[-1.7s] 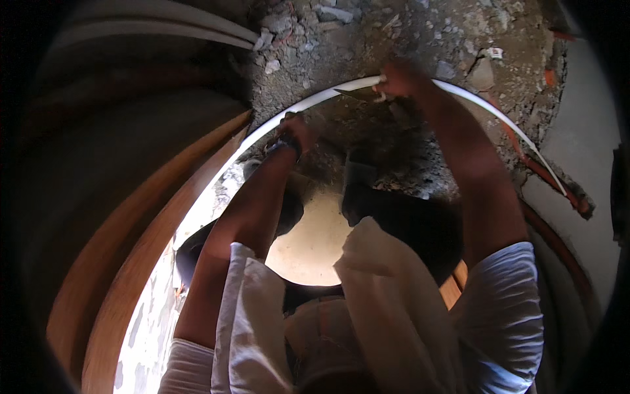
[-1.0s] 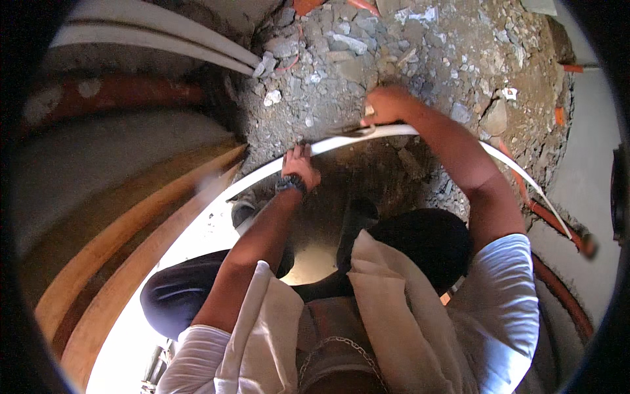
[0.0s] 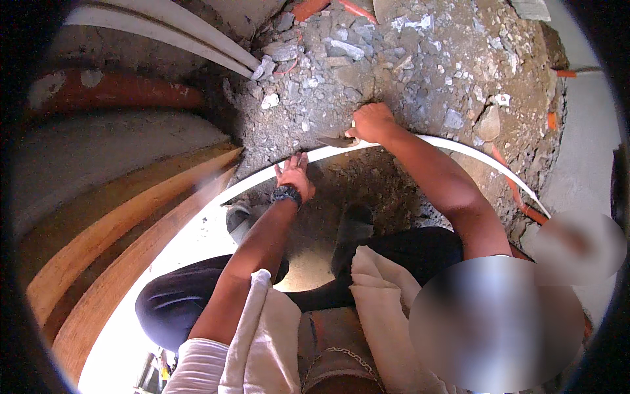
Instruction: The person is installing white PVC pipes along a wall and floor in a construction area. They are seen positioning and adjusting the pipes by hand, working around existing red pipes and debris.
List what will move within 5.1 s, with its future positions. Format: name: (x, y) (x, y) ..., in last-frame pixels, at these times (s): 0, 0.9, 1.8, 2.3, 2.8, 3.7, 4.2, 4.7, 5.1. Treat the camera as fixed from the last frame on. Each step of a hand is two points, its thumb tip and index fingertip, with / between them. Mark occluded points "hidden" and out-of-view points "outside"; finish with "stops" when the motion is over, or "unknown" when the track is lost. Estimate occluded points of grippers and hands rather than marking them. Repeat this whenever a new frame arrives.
wooden-handled trowel: (345, 142) (340, 138) (375, 121) (339, 138) (377, 113) (394, 51) (346, 138) (387, 116) (416, 60)
right hand: (348, 135)/(365, 125) (341, 134)/(354, 124) (379, 121)/(397, 114) (347, 136)/(358, 125) (382, 113)/(400, 108) (401, 46)/(422, 56) (352, 130)/(362, 114) (397, 115)/(415, 114) (420, 66)/(436, 76)

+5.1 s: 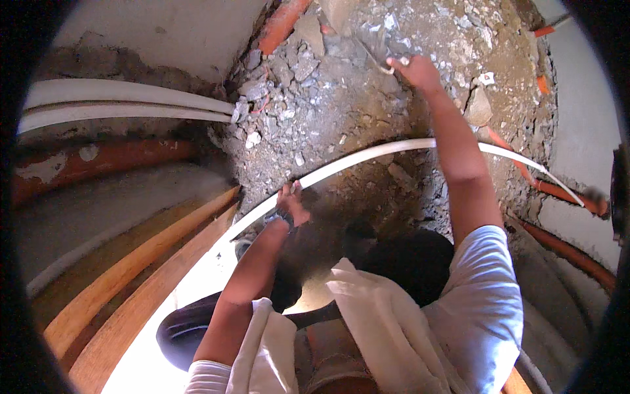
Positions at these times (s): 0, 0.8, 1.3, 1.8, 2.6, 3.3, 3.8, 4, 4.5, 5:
long white PVC pipe with elbow: (364, 155) (359, 159) (354, 160) (358, 156) (348, 158) (355, 157) (354, 154) (362, 156) (354, 160) (359, 155)
wooden-handled trowel: (379, 63) (352, 149) (358, 144) (357, 142) (357, 142) (356, 145) (400, 78) (411, 104) (370, 145) (392, 93)
right hand: (384, 67)/(404, 72) (358, 145)/(369, 128) (363, 134)/(377, 119) (364, 133)/(374, 117) (364, 137)/(378, 123) (360, 140)/(375, 125) (410, 79)/(427, 73) (413, 107)/(422, 89) (376, 140)/(386, 123) (395, 83)/(414, 76)

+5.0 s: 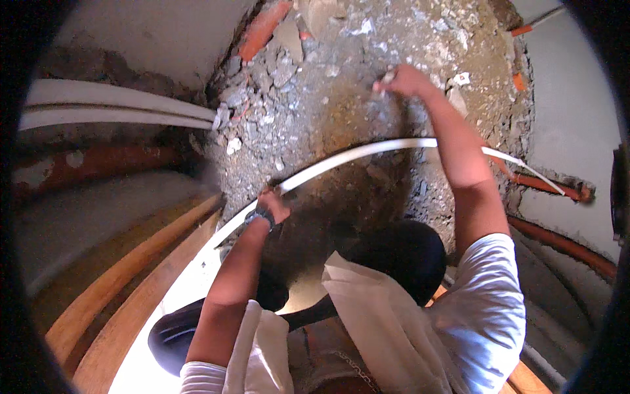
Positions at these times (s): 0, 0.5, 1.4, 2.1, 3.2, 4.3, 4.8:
wooden-handled trowel: (375, 97) (357, 144) (359, 143) (320, 153) (339, 123) (344, 130) (328, 151)
right hand: (378, 88)/(396, 80) (368, 138)/(380, 125) (367, 137)/(373, 122) (325, 146)/(333, 129) (348, 116)/(361, 108) (351, 115)/(363, 110) (336, 146)/(345, 132)

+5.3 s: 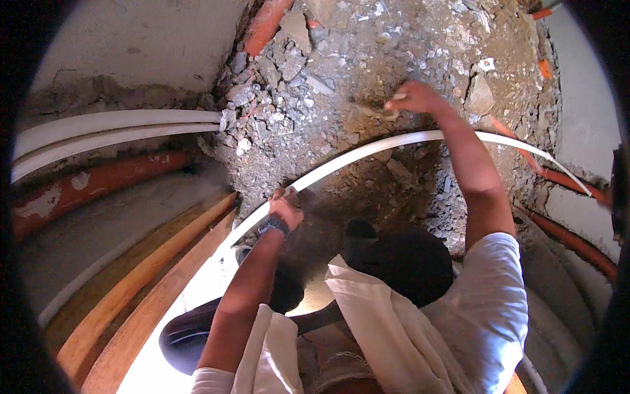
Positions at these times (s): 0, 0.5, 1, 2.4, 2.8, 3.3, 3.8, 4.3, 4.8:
long white PVC pipe with elbow: (354, 155) (351, 155) (338, 154) (349, 157) (348, 158) (352, 155) (361, 143) (362, 149) (352, 155)
wooden-handled trowel: (379, 112) (373, 132) (368, 123) (426, 63) (438, 128) (446, 96) (386, 110) (443, 123) (441, 123)
left hand: (297, 210)/(297, 193) (297, 207)/(291, 192) (285, 202)/(281, 196) (293, 219)/(287, 194) (297, 218)/(288, 193) (291, 213)/(285, 191) (285, 206)/(277, 186) (295, 213)/(288, 186) (294, 221)/(285, 190)
right hand: (390, 107)/(402, 99) (382, 123)/(393, 112) (373, 118)/(384, 103) (435, 69)/(452, 72) (446, 126)/(453, 116) (451, 92)/(463, 91) (391, 116)/(383, 126) (417, 110)/(423, 109) (412, 103)/(418, 104)

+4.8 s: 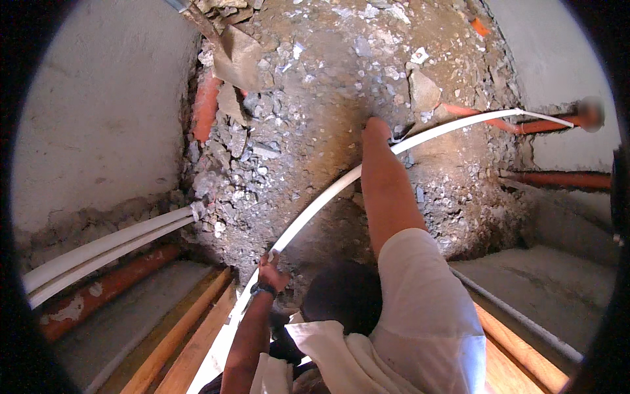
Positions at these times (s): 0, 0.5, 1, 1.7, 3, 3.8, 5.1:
long white PVC pipe with elbow: (323, 199) (318, 198) (321, 198) (331, 192) (330, 192) (325, 185) (327, 178)
wooden-handled trowel: (398, 134) (350, 98) (376, 145) (355, 126) (333, 153) (331, 148) (381, 265)
left hand: (290, 275)/(274, 250) (289, 277)/(270, 251) (290, 275)/(273, 249) (281, 266)/(273, 254) (274, 259)/(266, 261) (275, 254)/(267, 257) (291, 312)/(285, 322)
right hand: (364, 127)/(370, 125) (325, 104)/(326, 101) (337, 141)/(344, 137) (345, 148)/(345, 146) (346, 177)/(350, 162) (345, 175)/(352, 156) (377, 279)/(383, 286)

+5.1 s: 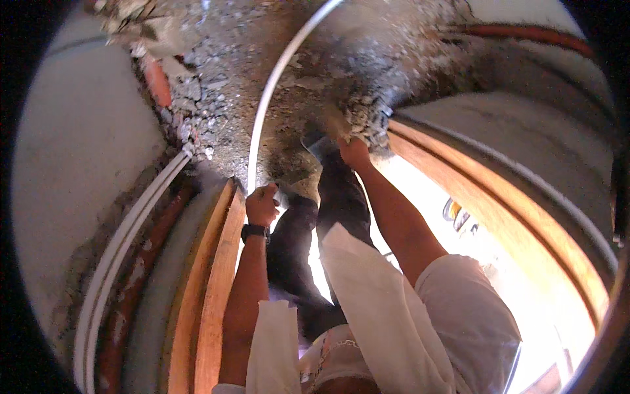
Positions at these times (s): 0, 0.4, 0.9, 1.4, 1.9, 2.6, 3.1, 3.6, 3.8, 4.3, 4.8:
long white PVC pipe with elbow: (273, 79) (312, 22) stops
wooden-handled trowel: (339, 126) (389, 197) (410, 175) (410, 175) (410, 175) (410, 175) (410, 175) hidden hidden hidden hidden
left hand: (274, 180)/(276, 192) (334, 217)/(328, 213) (329, 248)/(330, 238) (294, 297)/(389, 322) (421, 360)/(404, 276) (223, 211)/(222, 201) (143, 195)/(148, 180) (104, 8)/(116, 1) unknown
right hand: (339, 137)/(350, 143) (390, 197)/(388, 203) (349, 231)/(345, 230) outside (442, 308)/(442, 295) (433, 312)/(429, 310) (438, 271)/(435, 277) (473, 165)/(476, 173) unknown

